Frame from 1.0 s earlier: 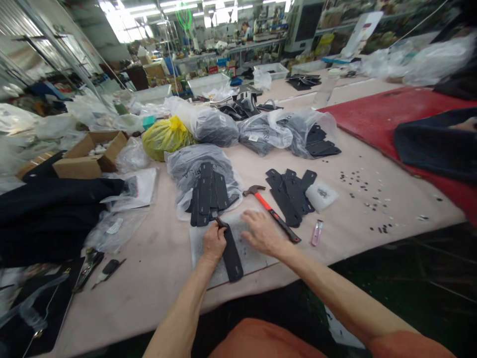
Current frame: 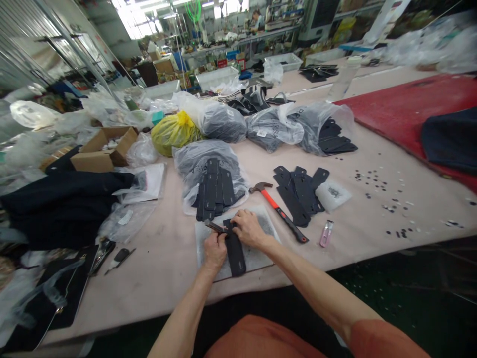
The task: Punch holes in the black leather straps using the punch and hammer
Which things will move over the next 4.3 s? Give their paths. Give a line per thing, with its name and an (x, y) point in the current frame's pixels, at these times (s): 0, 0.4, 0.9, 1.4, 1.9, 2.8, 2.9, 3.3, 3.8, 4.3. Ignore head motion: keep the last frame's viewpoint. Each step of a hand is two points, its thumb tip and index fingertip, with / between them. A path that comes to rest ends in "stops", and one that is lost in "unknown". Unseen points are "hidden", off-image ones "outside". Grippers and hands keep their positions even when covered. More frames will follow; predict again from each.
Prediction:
black leather strap: (235, 249) (235, 249) (235, 249) (235, 249) (231, 238) (225, 218) (225, 218) (226, 217) (226, 215) (222, 218)
right hand: (234, 228)/(232, 223) (233, 227)/(231, 224) (255, 243)/(254, 246) unknown

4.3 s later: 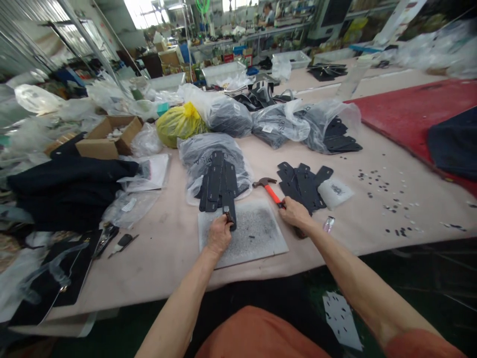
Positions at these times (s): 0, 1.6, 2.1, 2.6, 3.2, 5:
metal hole punch: (227, 215) (235, 220) (219, 216) (203, 212) (208, 212) hidden

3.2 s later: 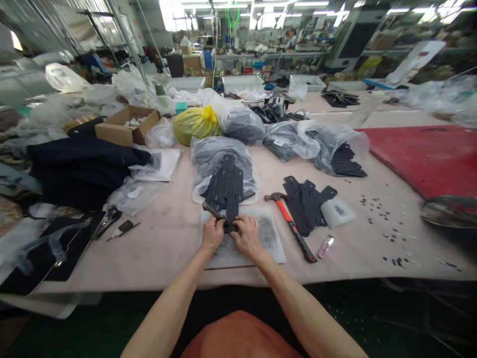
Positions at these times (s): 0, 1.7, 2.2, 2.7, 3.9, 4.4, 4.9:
metal hole punch: (214, 212) hidden hidden (219, 215) (221, 215) (221, 214) (207, 205)
black leather strap: (233, 210) (233, 210) (271, 202) (304, 196) (309, 200) stops
black leather strap: hidden hidden hidden hidden (238, 189) (248, 196) (241, 224)

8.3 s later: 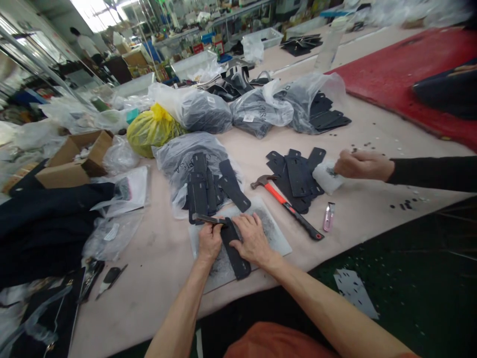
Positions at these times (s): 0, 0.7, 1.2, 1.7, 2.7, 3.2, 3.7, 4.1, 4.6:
claw hammer with orange and black handle: (286, 204) (286, 204) (286, 204) (286, 204) (280, 212) (273, 175) (261, 219) (282, 200) (282, 201)
metal hole punch: (208, 219) (208, 221) (209, 221) (218, 219) (220, 220) (219, 218) (220, 220) (218, 221) (190, 216)
left hand: (219, 222)/(223, 219) (219, 222)/(222, 219) (219, 223)/(222, 219) (221, 224)/(225, 221) (220, 226)/(223, 223) (221, 226)/(223, 224) (221, 226)/(223, 225) (221, 225)/(223, 225) (205, 218)/(207, 216)
right hand: (233, 242)/(231, 220) (233, 241)/(232, 227) (232, 242)/(232, 227) (233, 242)/(232, 229) (267, 200)/(270, 207) (254, 206)/(265, 213) (257, 217)/(268, 224) (272, 199)/(273, 199) (231, 258)/(226, 233)

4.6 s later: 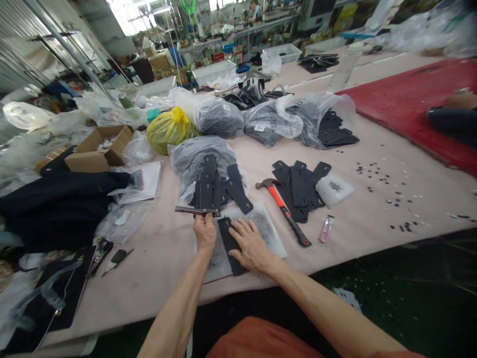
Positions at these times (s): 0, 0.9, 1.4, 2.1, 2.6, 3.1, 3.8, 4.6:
metal hole punch: (197, 210) (212, 225) (213, 222) (212, 224) (206, 212) (206, 227) (211, 231) (220, 228)
black leather strap: (232, 247) (232, 247) (232, 247) (232, 247) (226, 234) (221, 217) (223, 215) (218, 217)
left hand: (210, 213)/(212, 213) (217, 230)/(221, 224) (218, 229)/(222, 226) (219, 229)/(222, 224) (214, 218)/(216, 215) (217, 232)/(220, 228) (221, 234)/(225, 230) (222, 237)/(227, 233)
right hand: (230, 253)/(228, 230) (229, 226)/(227, 225) (261, 250)/(258, 240) (307, 276)/(303, 270) (236, 252)/(233, 236) (231, 240)/(228, 226) (232, 240)/(229, 224) (274, 203)/(275, 205)

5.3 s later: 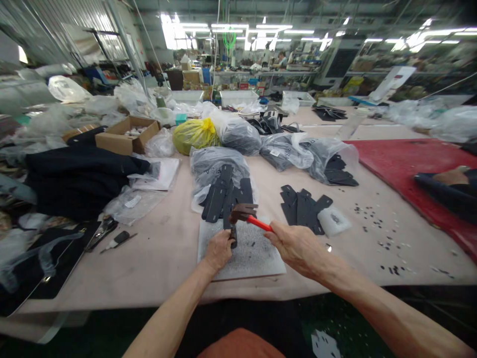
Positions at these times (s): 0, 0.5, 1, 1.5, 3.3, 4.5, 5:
claw hammer with orange and black handle: (273, 231) (299, 204) (299, 232) (291, 224) stops
metal hole punch: (232, 235) (232, 230) (231, 233) (229, 233) (217, 228) stops
black leather strap: (243, 198) (243, 198) (243, 198) (243, 198) (243, 198) (243, 198) (246, 219)
left hand: (230, 240)/(234, 238) (230, 239)/(234, 238) (230, 239)/(234, 237) (230, 238)/(234, 234) (223, 234)/(227, 230) stops
right hand: (269, 233)/(275, 238) (285, 217)/(284, 227) (292, 223)/(294, 234) (237, 242)/(233, 230) (310, 307)/(310, 318) (260, 207)/(265, 207) (249, 222)/(250, 211)

